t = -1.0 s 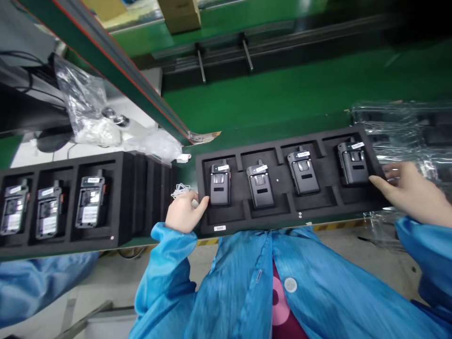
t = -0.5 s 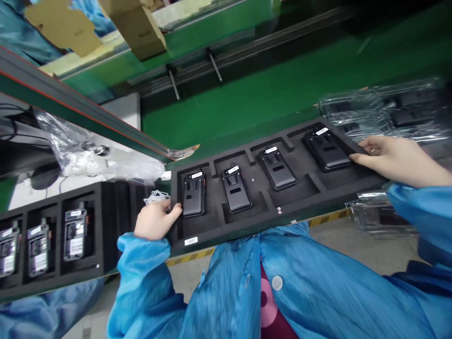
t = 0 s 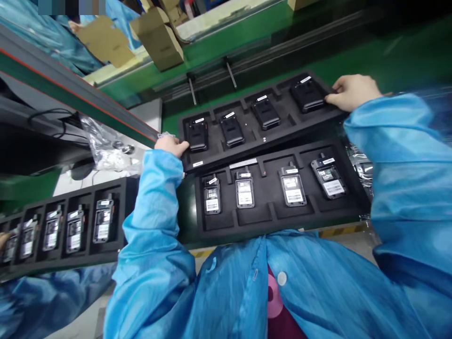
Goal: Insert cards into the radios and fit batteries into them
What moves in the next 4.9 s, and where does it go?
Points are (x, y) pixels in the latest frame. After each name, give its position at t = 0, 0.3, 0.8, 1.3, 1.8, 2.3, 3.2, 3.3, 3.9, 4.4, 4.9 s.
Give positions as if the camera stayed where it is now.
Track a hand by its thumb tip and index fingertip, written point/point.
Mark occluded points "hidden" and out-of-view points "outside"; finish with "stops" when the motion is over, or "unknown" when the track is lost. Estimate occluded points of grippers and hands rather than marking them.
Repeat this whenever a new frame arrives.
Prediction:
black foam tray with four covered radios: (251, 122) (252, 135) stops
bunch of thin white gaskets: (167, 137) (183, 144) (204, 156) (252, 182) (265, 181) (287, 155) (315, 173) (316, 173) (313, 171) (306, 161) (289, 180)
thin white rectangular gasket: hidden hidden hidden hidden (281, 173) (336, 173) (328, 171) (329, 170) (330, 171) (330, 169) hidden
left hand: (187, 145)/(182, 153) (200, 150)/(194, 154) (204, 149)/(206, 146) (251, 203)/(268, 162) (266, 188)/(278, 164) (302, 158)/(306, 169) (321, 186)/(326, 180) (321, 186)/(326, 180) (319, 185)/(322, 175) (316, 178)/(333, 174) (289, 189)/(304, 166)
right hand: (324, 94)/(339, 95) (308, 118)/(318, 113) (316, 106)/(324, 100) (271, 181)/(271, 177) (285, 175)/(290, 175) (348, 171)/(350, 171) (333, 164)/(331, 167) (333, 164)/(328, 163) (350, 179)/(336, 175) (345, 173)/(335, 165) (304, 172)/(303, 170)

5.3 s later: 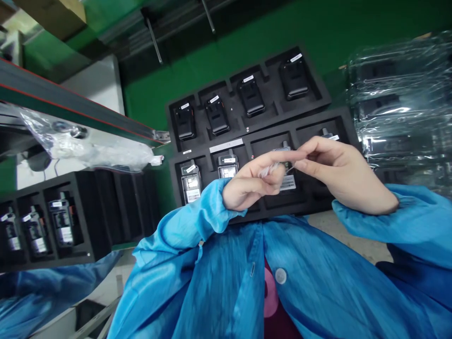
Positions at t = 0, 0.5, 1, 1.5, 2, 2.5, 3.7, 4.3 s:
bunch of thin white gaskets: (270, 170) (241, 154) (265, 168) (273, 175) (271, 176) (270, 176) (267, 168) (265, 162)
thin white rectangular gasket: (287, 168) (282, 182) (288, 174) (283, 167) stops
left hand: (270, 183)/(291, 146) (257, 161)/(268, 173) (269, 183)/(273, 178) (271, 185)/(284, 179) (274, 184)/(280, 178) (275, 184)/(281, 177) (274, 182)/(281, 170) (271, 177)/(277, 164)
right hand: (290, 164)/(296, 164) (290, 174)/(292, 176) (293, 166)/(293, 168) (288, 160)/(290, 163) (289, 162)/(293, 163) (289, 162)/(292, 161) (303, 182)/(293, 167) (298, 181)/(289, 166)

